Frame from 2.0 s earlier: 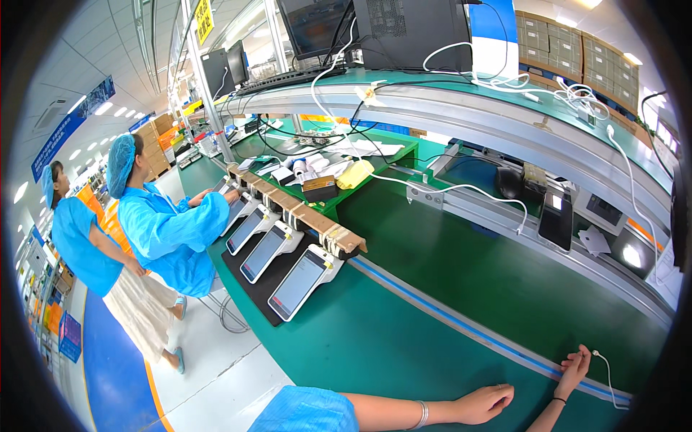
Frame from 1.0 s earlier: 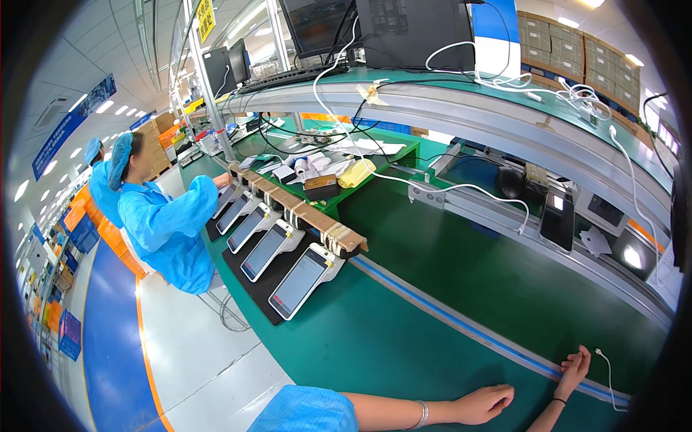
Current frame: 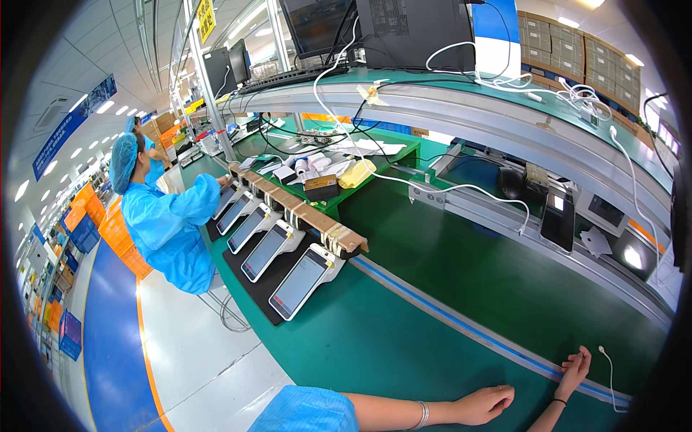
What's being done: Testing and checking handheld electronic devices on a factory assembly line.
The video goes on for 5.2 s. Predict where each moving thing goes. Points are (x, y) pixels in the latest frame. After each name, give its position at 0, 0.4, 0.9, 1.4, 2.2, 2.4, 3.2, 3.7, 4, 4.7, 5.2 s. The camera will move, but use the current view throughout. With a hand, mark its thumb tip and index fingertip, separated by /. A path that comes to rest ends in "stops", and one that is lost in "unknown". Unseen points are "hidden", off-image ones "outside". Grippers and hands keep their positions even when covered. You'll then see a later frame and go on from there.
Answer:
white handheld payment terminal: (304, 281) (304, 281) (304, 281) (304, 281) (304, 281) (304, 281) (304, 281) (304, 281) (304, 281) (368, 334) (452, 401)
white handheld payment terminal: (269, 251) (269, 251) (269, 251) (269, 251) (269, 251) (269, 251) (269, 251) (269, 251) (269, 251) (316, 299) (387, 365)
white handheld payment terminal: (251, 228) (251, 228) (251, 228) (251, 228) (251, 228) (251, 228) (251, 228) (251, 228) (251, 228) (277, 270) (334, 330)
white handheld payment terminal: (236, 213) (236, 213) (236, 213) (236, 213) (236, 213) (236, 213) (236, 213) (236, 213) (236, 213) (243, 253) (299, 312)
white handheld payment terminal: hidden (246, 237) (246, 237) (246, 237) (246, 237) (246, 237) (246, 237) (246, 237) (246, 237) (243, 241) (274, 279)
white handheld payment terminal: hidden (226, 223) (226, 223) (226, 223) (226, 223) (226, 223) (226, 223) (226, 223) (226, 223) (220, 227) (243, 257)
black foam mat: (261, 282) (261, 282) (261, 282) (261, 282) (261, 282) (261, 282) (261, 282) (286, 289) (284, 294) (288, 297) (345, 360)
left hand: (499, 406)/(502, 403) (500, 407)/(502, 403) (499, 407)/(502, 404) (500, 407)/(501, 404) (505, 410)/(504, 408) (501, 412)/(502, 409) (312, 328)/(308, 326) (248, 301)/(242, 282) (246, 299)/(244, 285) (256, 296)/(253, 282) (283, 349)/(282, 331)
right hand: (581, 353)/(581, 347) (581, 354)/(581, 347) (581, 354)/(581, 347) (581, 354)/(581, 347) (580, 355)/(581, 348) (580, 355)/(581, 348) (562, 348)/(560, 341) (389, 366)/(390, 352) (382, 357)/(373, 354) (387, 340)/(394, 339) (457, 401)/(461, 394)

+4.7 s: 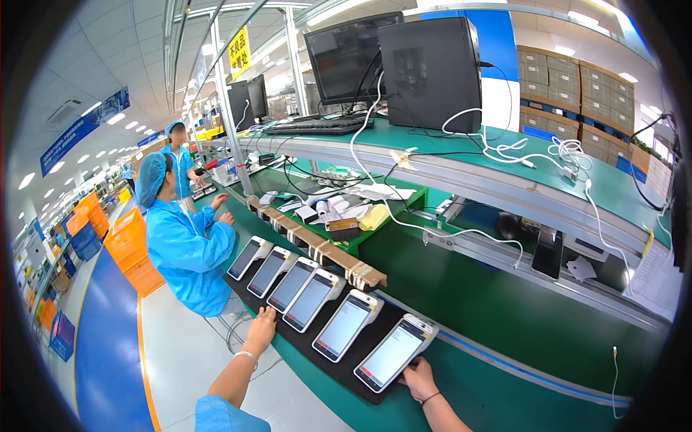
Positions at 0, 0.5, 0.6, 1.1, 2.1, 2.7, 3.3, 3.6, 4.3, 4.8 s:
white handheld payment terminal: (395, 352) (461, 400) (477, 414) (490, 429) outside outside stops
white handheld payment terminal: (346, 325) (405, 374) (422, 387) (435, 403) (503, 429) outside stops
white handheld payment terminal: (311, 300) (362, 345) (378, 358) (389, 371) (465, 408) (520, 423) (528, 423) stops
white handheld payment terminal: (292, 285) (335, 326) (350, 339) (358, 352) (435, 393) (490, 413) (493, 414) (488, 416) (494, 410) (583, 415)
white handheld payment terminal: (270, 272) (310, 309) (325, 320) (331, 328) (426, 381) (493, 403) (527, 405) stops
white handheld payment terminal: (248, 258) (283, 289) (298, 298) (301, 303) (385, 356) (452, 384) (476, 376) stops
black foam mat: (317, 324) (369, 373) (386, 386) (398, 395) (460, 419) outside outside stops
left hand: (275, 324)/(273, 310) (305, 372)/(305, 355) (314, 386)/(314, 369) (249, 295)/(248, 294) (314, 304)/(320, 313) (356, 335)/(359, 349) (491, 379)/(494, 362) (525, 386)/(506, 378) (501, 384)/(493, 375) (553, 403)/(559, 390)
right hand: (401, 362)/(406, 361) (466, 411)/(469, 405) (480, 422)/(483, 416) outside outside unknown

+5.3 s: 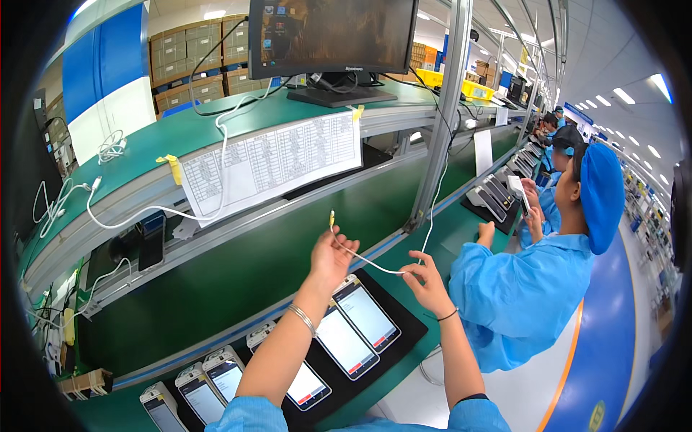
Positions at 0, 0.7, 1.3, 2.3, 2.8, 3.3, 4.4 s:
white handheld payment terminal: (365, 313) (384, 298) (379, 303) (381, 313) stops
white cable with yellow-taped plug: (373, 264) (351, 293) (377, 268) stops
left hand: (331, 230)/(339, 230) (351, 290)/(341, 298) (355, 292)/(348, 301) (324, 341)/(332, 295) (316, 340)/(339, 300) (263, 371)/(288, 327) (361, 314)/(355, 306)
right hand: (406, 277)/(404, 267) (391, 303)/(392, 288) (387, 304)/(390, 285) (403, 321)/(405, 301) (407, 339)/(402, 312) (388, 362)/(408, 315) (396, 319)/(405, 299)

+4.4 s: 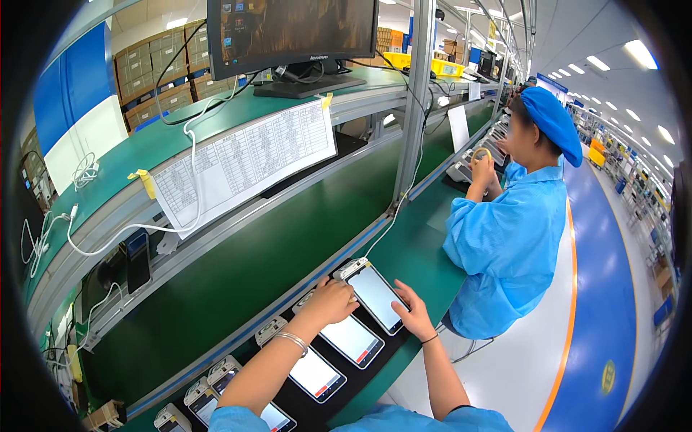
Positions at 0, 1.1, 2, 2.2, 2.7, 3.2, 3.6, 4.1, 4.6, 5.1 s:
white handheld payment terminal: (345, 332) (345, 332) (345, 332) (345, 332) (345, 332) (345, 332) (345, 332) (345, 332) (336, 324) (345, 317)
white cable with yellow-taped plug: (364, 257) (363, 259) (363, 259) (363, 259) (364, 260) (365, 258) (322, 238) (329, 262) (313, 271) (324, 281)
left hand: (356, 304)/(349, 296) (360, 303)/(352, 299) (359, 302)/(352, 301) (359, 302)/(352, 302) (358, 302)/(350, 303) (356, 301)/(351, 300) (319, 266)/(315, 264) (318, 282)/(319, 278) (306, 312)/(304, 312) (324, 318)/(320, 318)
right hand: (392, 305)/(398, 283) (395, 307)/(398, 288) (395, 309)/(398, 289) (395, 309)/(398, 288) (388, 319)/(397, 290) (379, 323)/(395, 284) (386, 324)/(398, 286) (407, 317)/(404, 285) (347, 357)/(359, 313) (348, 346)/(371, 302)

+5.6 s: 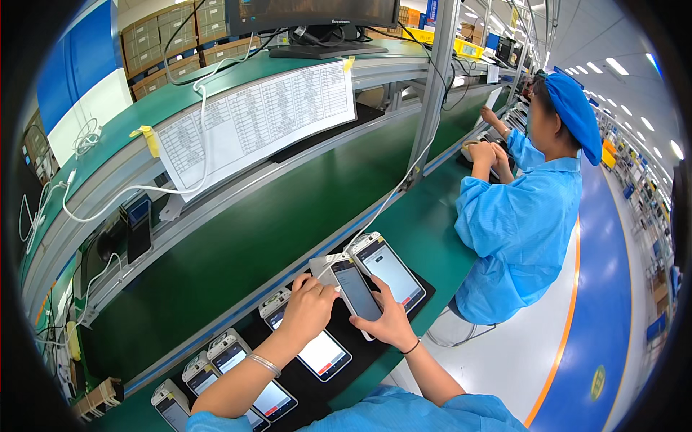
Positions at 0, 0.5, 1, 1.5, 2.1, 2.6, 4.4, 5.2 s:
white cable with yellow-taped plug: (337, 257) (338, 252) (323, 273) stops
left hand: (336, 296)/(330, 294) (337, 294)/(333, 292) (355, 366)/(356, 343) (362, 413)/(378, 403) (368, 401)/(381, 393) (365, 400)/(379, 394) unknown
right hand: (353, 321)/(377, 278) (354, 322)/(373, 280) (369, 320)/(380, 282) (387, 316)/(381, 289) (387, 317)/(382, 292) (396, 297)/(390, 277) (393, 287)/(394, 256) (368, 325)/(381, 288)

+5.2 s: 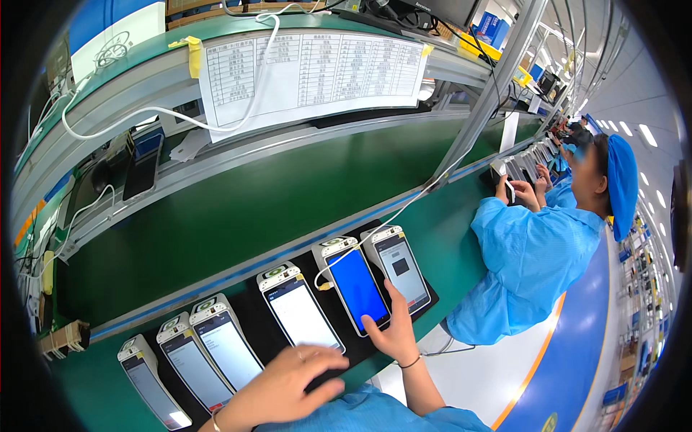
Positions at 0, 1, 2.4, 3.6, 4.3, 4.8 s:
white handheld payment terminal: (301, 313) (301, 313) (318, 304) (315, 297) (312, 297) (305, 299)
white cable with yellow-taped plug: (342, 256) (343, 254) (330, 220) (337, 240) (336, 235) (336, 235)
left hand: (339, 388)/(344, 363) (328, 288)/(323, 278) (311, 255)/(314, 247) (313, 286)/(298, 285) (324, 326)/(304, 297) (312, 329)/(302, 305)
right hand: (367, 320)/(389, 285) (380, 313)/(390, 284) (311, 346)/(342, 294) (322, 337)/(339, 295) (340, 323)/(336, 296) (331, 335)/(328, 298)

